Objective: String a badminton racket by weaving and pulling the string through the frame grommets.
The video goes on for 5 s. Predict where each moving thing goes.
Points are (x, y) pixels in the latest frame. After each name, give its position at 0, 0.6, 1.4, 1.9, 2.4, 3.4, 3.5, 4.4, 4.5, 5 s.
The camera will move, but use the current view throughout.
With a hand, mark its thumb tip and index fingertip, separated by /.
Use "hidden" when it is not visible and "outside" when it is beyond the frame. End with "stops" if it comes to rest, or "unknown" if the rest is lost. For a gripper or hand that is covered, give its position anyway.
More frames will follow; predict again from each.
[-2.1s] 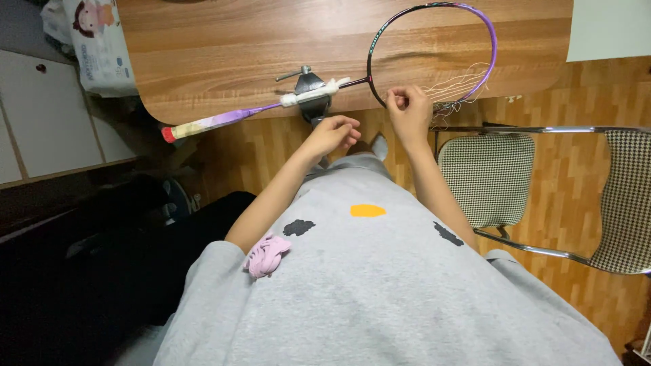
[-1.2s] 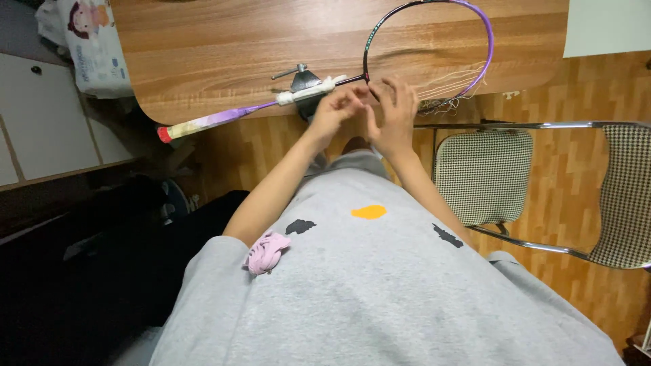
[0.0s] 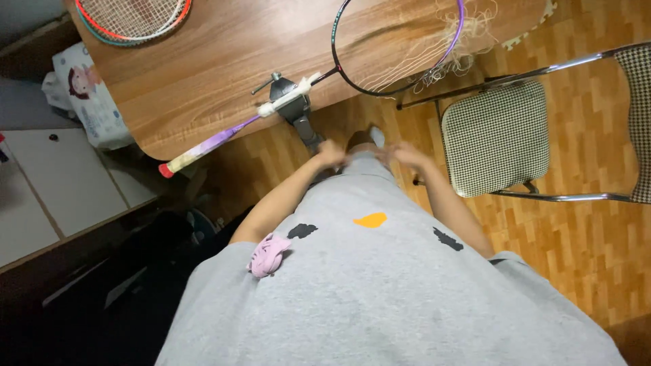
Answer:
thin cream racket string: (419, 63) (417, 48) (413, 52) (424, 50) (422, 53) (425, 44) (415, 52) (407, 52) (393, 51) (396, 49)
left hand: (345, 164)/(337, 164) (295, 169)/(293, 175) (358, 103)/(364, 101) (314, 190)/(316, 189) (342, 141)/(344, 133) (358, 105)/(347, 96) (336, 129)/(337, 125) (281, 183)/(277, 174) (239, 204)/(246, 201) (352, 116)/(348, 110)
right hand: (385, 158)/(379, 158) (370, 102)/(363, 91) (406, 151)/(410, 147) (357, 111)/(353, 120) (352, 157)/(347, 151) (358, 168)/(351, 169) (353, 175)/(353, 174) (343, 131)/(336, 118) (350, 84)/(339, 89) (368, 184)/(364, 182)

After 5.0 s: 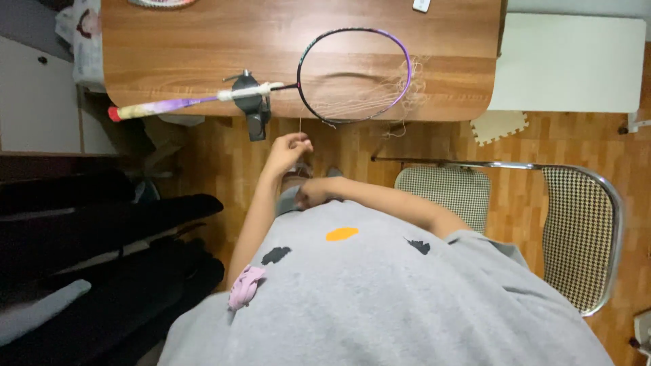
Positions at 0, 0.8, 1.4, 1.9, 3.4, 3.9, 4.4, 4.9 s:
thin cream racket string: (361, 102) (372, 97) (370, 97) (369, 105) (371, 99) (377, 106) (372, 92) (406, 105)
left hand: (307, 141)/(307, 136) (289, 158)/(296, 154) (295, 164)/(303, 159) (235, 179)/(237, 192) (307, 123)/(304, 119) (305, 115)/(307, 128) (305, 106)/(307, 121) (305, 112)/(305, 125)
right hand: (303, 209)/(301, 206) (296, 189)/(290, 189) (289, 218)/(285, 220) (280, 164)/(279, 168) (315, 130)/(314, 140) (416, 88)/(413, 85) (458, 126)/(451, 117) (441, 138)/(443, 135)

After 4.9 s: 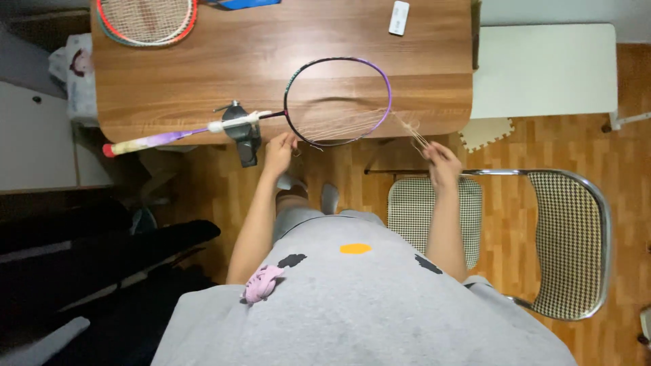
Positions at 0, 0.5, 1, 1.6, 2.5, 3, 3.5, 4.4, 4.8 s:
thin cream racket string: (392, 118) (361, 117) (357, 117) (378, 109) (398, 128) (405, 165) (396, 153) stops
left hand: (292, 134)/(293, 146) (278, 146)/(280, 158) (281, 146)/(284, 159) (281, 146)/(284, 158) (320, 150)/(325, 148) (403, 157)/(405, 155) (387, 149)/(388, 153) (383, 134)/(381, 139) (385, 140)/(385, 142)
right hand: (430, 147)/(432, 143) (400, 91)/(392, 85) (397, 100)/(404, 100) (433, 129)/(441, 127) (401, 122)/(399, 119) (414, 157)/(410, 157) (443, 158)/(435, 163) (431, 162)/(424, 152) (406, 149)/(407, 147)

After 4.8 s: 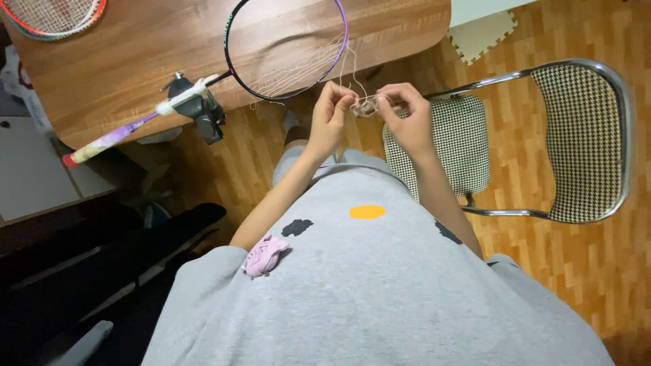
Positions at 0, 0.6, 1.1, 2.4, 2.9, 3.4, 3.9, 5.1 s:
thin cream racket string: (363, 104) (363, 104) (358, 110) (375, 95) (379, 96) (378, 97) (367, 97) (367, 101)
left hand: (350, 95)/(351, 97) (343, 93)/(347, 98) (341, 87)/(348, 92) (348, 89)/(353, 95) (371, 108)/(374, 92) (370, 104)/(375, 85) (363, 106)/(363, 86) (360, 99)/(363, 97)
right hand: (375, 100)/(376, 97) (445, 82)/(432, 100) (413, 98)/(397, 100) (394, 99)/(391, 99) (400, 101)/(398, 105) (399, 107)/(406, 94) (370, 107)/(376, 103) (372, 101)/(374, 99)

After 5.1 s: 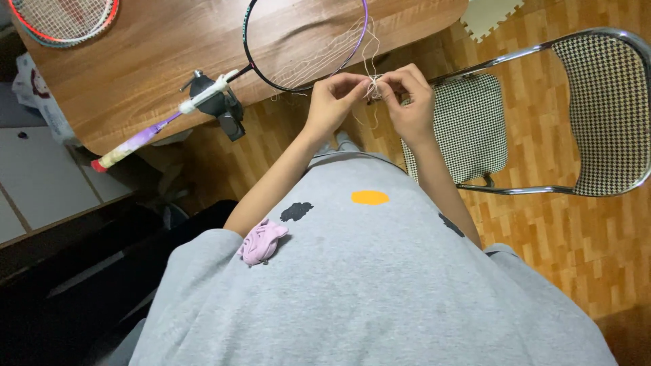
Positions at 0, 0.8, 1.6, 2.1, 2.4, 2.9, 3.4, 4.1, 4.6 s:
left hand: (366, 84)/(369, 82) (367, 88)/(367, 87) (360, 85)/(366, 90) (364, 80)/(370, 79) (367, 82)/(372, 76) (364, 81)/(366, 83) (368, 88)/(366, 73) (343, 74)/(348, 64) (359, 96)/(361, 94)

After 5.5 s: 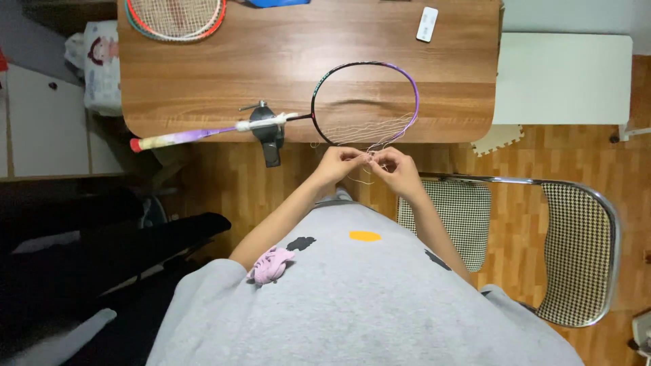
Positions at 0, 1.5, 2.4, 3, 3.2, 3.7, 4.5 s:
thin cream racket string: (370, 154) (435, 179) (356, 139) (385, 133) (389, 132) (368, 128) (357, 129)
left hand: (366, 158)/(370, 158) (420, 145)/(427, 148) (357, 158)/(358, 169) (306, 157)/(315, 153) (312, 147)/(316, 141) (319, 167)/(323, 174) (314, 145)/(323, 146)
right hand: (372, 163)/(372, 163) (480, 213)/(477, 220) (496, 228)/(496, 235) (319, 150)/(333, 131) (334, 147)/(330, 156) (395, 222)/(390, 206) (397, 234)/(400, 232)

